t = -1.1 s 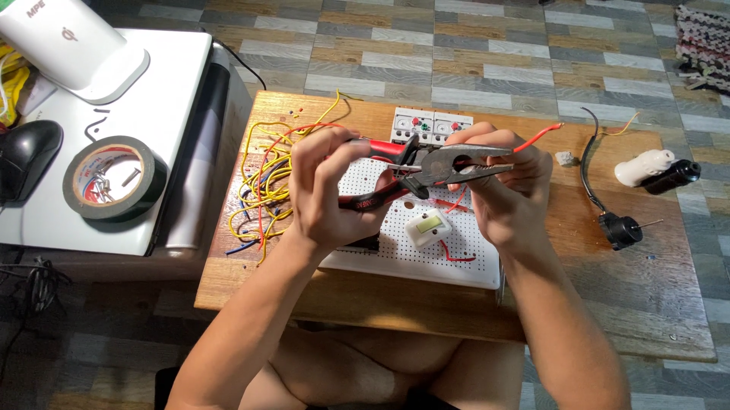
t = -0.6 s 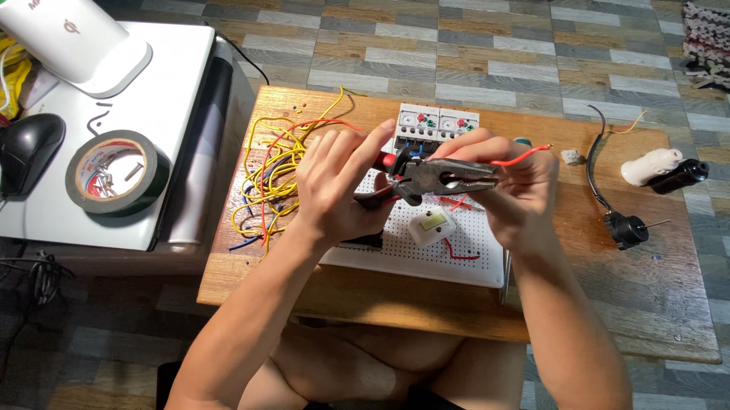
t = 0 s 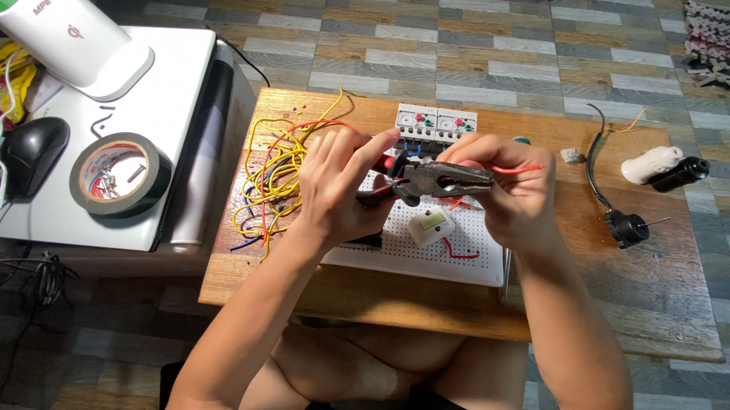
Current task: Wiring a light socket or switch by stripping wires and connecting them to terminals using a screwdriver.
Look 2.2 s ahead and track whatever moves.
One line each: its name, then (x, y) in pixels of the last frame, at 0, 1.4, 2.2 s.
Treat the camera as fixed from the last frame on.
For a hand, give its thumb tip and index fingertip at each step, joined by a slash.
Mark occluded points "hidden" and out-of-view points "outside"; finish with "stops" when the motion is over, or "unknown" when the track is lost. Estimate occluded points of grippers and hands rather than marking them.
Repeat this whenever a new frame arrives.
short red wire: (508, 171) (488, 181) (489, 185)
right hand: (458, 172)/(449, 179) (450, 157)/(444, 164) (452, 160)/(450, 157)

